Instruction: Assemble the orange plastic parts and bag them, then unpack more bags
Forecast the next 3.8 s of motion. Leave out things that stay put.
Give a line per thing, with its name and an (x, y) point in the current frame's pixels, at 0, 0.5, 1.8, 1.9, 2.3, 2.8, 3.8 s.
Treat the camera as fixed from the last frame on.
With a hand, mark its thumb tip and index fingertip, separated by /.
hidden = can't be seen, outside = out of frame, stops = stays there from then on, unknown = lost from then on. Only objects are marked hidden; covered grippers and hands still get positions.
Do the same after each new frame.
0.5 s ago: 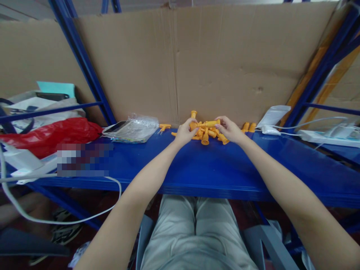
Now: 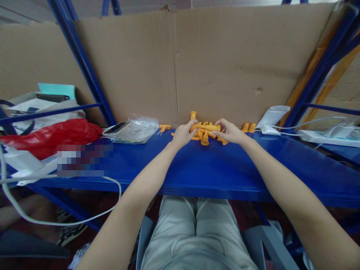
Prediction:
orange plastic sleeve: (213, 127) (217, 132) (216, 130) (216, 130) (216, 132) (216, 131) (240, 118)
orange T-handle corkscrew: (195, 127) (205, 125) (200, 130) stops
left hand: (195, 129)/(197, 123) (206, 133)/(209, 126) (200, 132)/(201, 127) (200, 132)/(201, 127) (201, 133)/(201, 127) (201, 133)/(201, 128) (199, 132)/(198, 127)
right hand: (212, 132)/(214, 127) (215, 134)/(218, 135) (212, 133)/(212, 129) (212, 133)/(212, 129) (211, 134)/(210, 131) (211, 133)/(211, 131) (235, 118)/(238, 117)

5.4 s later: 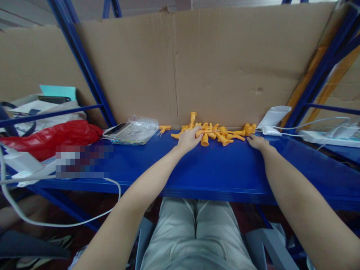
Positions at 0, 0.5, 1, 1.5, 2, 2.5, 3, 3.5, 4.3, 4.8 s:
orange T-handle corkscrew: (200, 133) (200, 133) (200, 133) (201, 135) (201, 135) (200, 133) (201, 133) (202, 134) (213, 119) (213, 119)
left hand: (200, 134)/(201, 130) (201, 135)/(201, 131) (201, 135)/(202, 131) (202, 136)/(202, 131) (202, 136)/(203, 132) (201, 135)/(202, 131) (200, 134)/(203, 128) (200, 132)/(204, 123) (210, 139)/(213, 132) (211, 141)/(212, 139)
right hand: (245, 137)/(247, 133) (246, 135)/(247, 134) (246, 135)/(248, 134) (245, 136)/(245, 133) (245, 135)/(245, 133) (244, 135)/(246, 135) (205, 134)/(209, 139) (202, 135)/(209, 142) (206, 126)/(214, 131) (206, 124)/(208, 131)

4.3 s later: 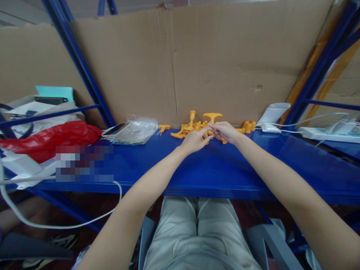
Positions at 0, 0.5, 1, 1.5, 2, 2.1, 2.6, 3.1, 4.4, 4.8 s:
orange T-handle corkscrew: (213, 117) (213, 117) (212, 121) (199, 108) (170, 117) (168, 119) (173, 130) stops
left hand: (210, 137)/(213, 130) (211, 139)/(212, 137) (210, 132)/(208, 133) (196, 123)/(199, 124) (172, 129)/(175, 127) (170, 131)/(173, 130) (167, 135)/(170, 133) (169, 132)/(168, 131) (192, 132)/(197, 125) (197, 134)/(204, 126)
right hand: (206, 124)/(214, 130) (206, 123)/(208, 129) (206, 124)/(208, 130) (205, 129)/(207, 130) (213, 129)/(214, 131) (213, 129)/(214, 131) (209, 135)/(213, 138) (207, 143)/(206, 143) (208, 140)/(201, 134) (207, 132)/(204, 132)

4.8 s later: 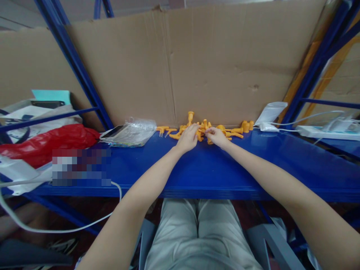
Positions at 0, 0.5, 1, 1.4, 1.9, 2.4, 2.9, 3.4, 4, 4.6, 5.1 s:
orange plastic sleeve: (209, 140) (204, 131) (205, 132) (205, 130) (205, 130) (204, 130) (204, 132) (203, 133) (220, 125) (254, 133) (255, 131)
orange T-handle corkscrew: (199, 133) (196, 131) (194, 131) (193, 131) (192, 132) (192, 132) (192, 132) stops
left hand: (195, 135)/(202, 127) (196, 133)/(198, 126) (194, 133)/(195, 129) (194, 133)/(195, 128) (192, 134)/(193, 129) (194, 134)/(193, 129) (192, 135)/(193, 130) (195, 137)/(194, 131) (190, 137)/(189, 132) (193, 138)/(192, 133) (194, 138)/(192, 133)
right hand: (206, 133)/(203, 133) (205, 133)/(200, 126) (205, 134)/(203, 130) (206, 132)/(204, 128) (204, 133)/(204, 128) (206, 131)/(205, 129) (203, 133)/(203, 127) (206, 134)/(205, 130) (218, 125)/(220, 123) (252, 129)/(255, 131) unknown

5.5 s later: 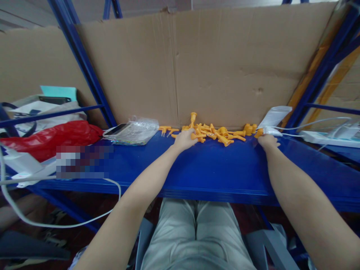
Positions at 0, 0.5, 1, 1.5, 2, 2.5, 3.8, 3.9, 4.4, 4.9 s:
orange T-handle corkscrew: (194, 136) (195, 137) (195, 137) (195, 137) (195, 136) (198, 134) (210, 119) (209, 119) (205, 118) (175, 123)
left hand: (196, 139)/(195, 134) (198, 140)/(197, 135) (198, 140)/(197, 136) (198, 140)/(197, 135) (197, 139)/(197, 134) (195, 136)/(201, 130) (210, 141)/(211, 139) (211, 140)/(210, 140) (201, 128)/(203, 129) (173, 127)/(176, 127)
right hand: (256, 137)/(259, 136) (254, 138)/(254, 134) (251, 137)/(252, 135) (252, 138)/(253, 136) (247, 128)/(245, 129) (203, 141)/(206, 144) (202, 128)/(210, 134) (202, 128)/(210, 134) (204, 132)/(204, 134) (203, 143)/(197, 136)

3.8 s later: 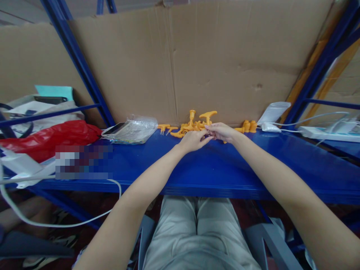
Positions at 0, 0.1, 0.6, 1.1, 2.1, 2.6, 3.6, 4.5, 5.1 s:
orange T-handle corkscrew: (208, 116) (208, 116) (204, 115) (173, 120) (170, 126) stops
left hand: (209, 138)/(209, 136) (209, 137)/(209, 137) (200, 125)/(202, 126) (172, 125)/(174, 125) (169, 130)/(171, 132) (168, 129)/(170, 131) (175, 129)/(170, 124) (190, 131)/(192, 130) (191, 122)/(192, 122)
right hand: (200, 125)/(209, 131) (200, 125)/(208, 131) (202, 129)/(203, 131) (202, 140)/(196, 133) (199, 143)/(195, 138) (199, 143)/(195, 138) (200, 142)/(195, 138) (200, 139)/(191, 131) (198, 129)/(197, 138)

